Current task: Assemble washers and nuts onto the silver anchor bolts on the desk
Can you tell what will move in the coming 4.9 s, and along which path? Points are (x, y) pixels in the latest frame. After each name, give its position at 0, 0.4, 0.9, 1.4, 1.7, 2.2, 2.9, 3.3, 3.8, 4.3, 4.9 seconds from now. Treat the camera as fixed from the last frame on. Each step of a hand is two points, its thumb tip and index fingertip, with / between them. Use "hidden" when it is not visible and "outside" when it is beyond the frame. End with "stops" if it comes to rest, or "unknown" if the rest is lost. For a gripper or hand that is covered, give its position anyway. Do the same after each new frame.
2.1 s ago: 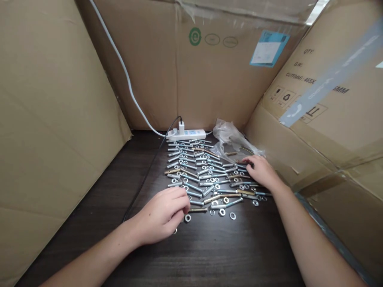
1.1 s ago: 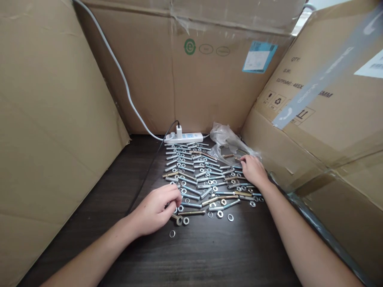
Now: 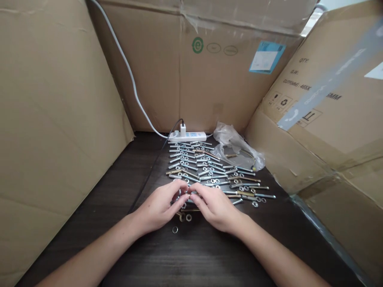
short brass anchor bolt: (191, 193) (190, 196) (219, 167) (244, 152) (227, 149) stops
brass threaded anchor bolt: (232, 155) (232, 155) (232, 155) (232, 155) (232, 155) (233, 155) (198, 197) (201, 198) (202, 198) (203, 198) (207, 200)
hex nut: hidden hidden hidden hidden hidden hidden (191, 194) (195, 194) (195, 196) (197, 195) (202, 197)
left hand: (187, 198)/(187, 196) (188, 197)/(189, 200) (186, 194)/(185, 201) (185, 197)/(185, 204) (185, 199)/(185, 205) (184, 199)/(186, 204) (187, 197)/(192, 195) (194, 198)/(195, 200) (190, 197)/(195, 197) (193, 200)/(195, 199) (195, 208)/(200, 205)
right hand: (192, 198)/(188, 199) (193, 199)/(191, 204) (221, 171)/(218, 173) (245, 153)/(242, 154) (230, 149)/(227, 149) (234, 156)/(231, 155) (195, 199)/(194, 200) (199, 199)/(199, 200) (199, 200)/(200, 203) (198, 203)/(195, 195) (200, 201)/(198, 196)

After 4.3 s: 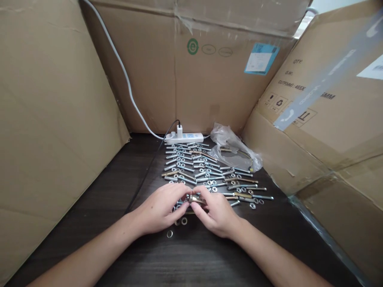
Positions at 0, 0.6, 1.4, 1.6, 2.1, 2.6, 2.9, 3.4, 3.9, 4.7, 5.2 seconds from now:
left hand: (188, 203)/(191, 202) (190, 212)/(195, 208) (201, 272)/(197, 278) (194, 269)/(202, 283) (187, 203)/(192, 201) (188, 205)/(189, 209) (187, 202)/(193, 202) (189, 203)/(194, 207) (187, 201)/(192, 203) stops

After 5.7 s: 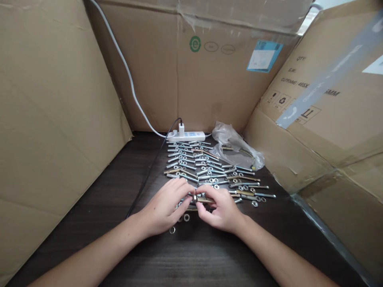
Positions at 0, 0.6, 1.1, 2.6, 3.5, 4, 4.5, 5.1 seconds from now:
left hand: (189, 199)/(194, 201) (190, 200)/(196, 202) (191, 199)/(194, 200) (191, 199)/(194, 200) (193, 203)/(193, 203) (191, 205)/(184, 211) (189, 198)/(192, 200) (192, 198)/(192, 206)

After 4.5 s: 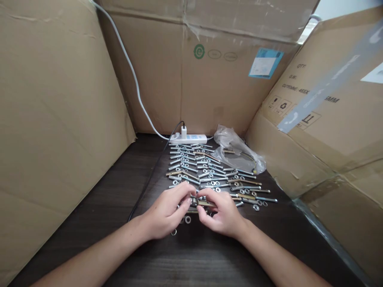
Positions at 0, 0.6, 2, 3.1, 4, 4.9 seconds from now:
right hand: (200, 209)/(197, 200) (202, 208)/(197, 199) (200, 210)/(197, 201) (195, 210)/(191, 199) (199, 207)/(200, 206) (205, 200)/(206, 198)

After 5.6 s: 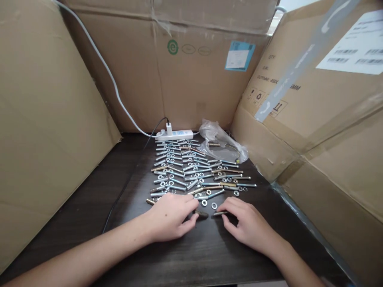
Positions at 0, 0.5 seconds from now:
brass threaded anchor bolt: (223, 213) (218, 203)
left hand: (196, 216)/(190, 217) (200, 212)/(197, 211)
right hand: (226, 215)/(217, 214) (221, 206)/(213, 203)

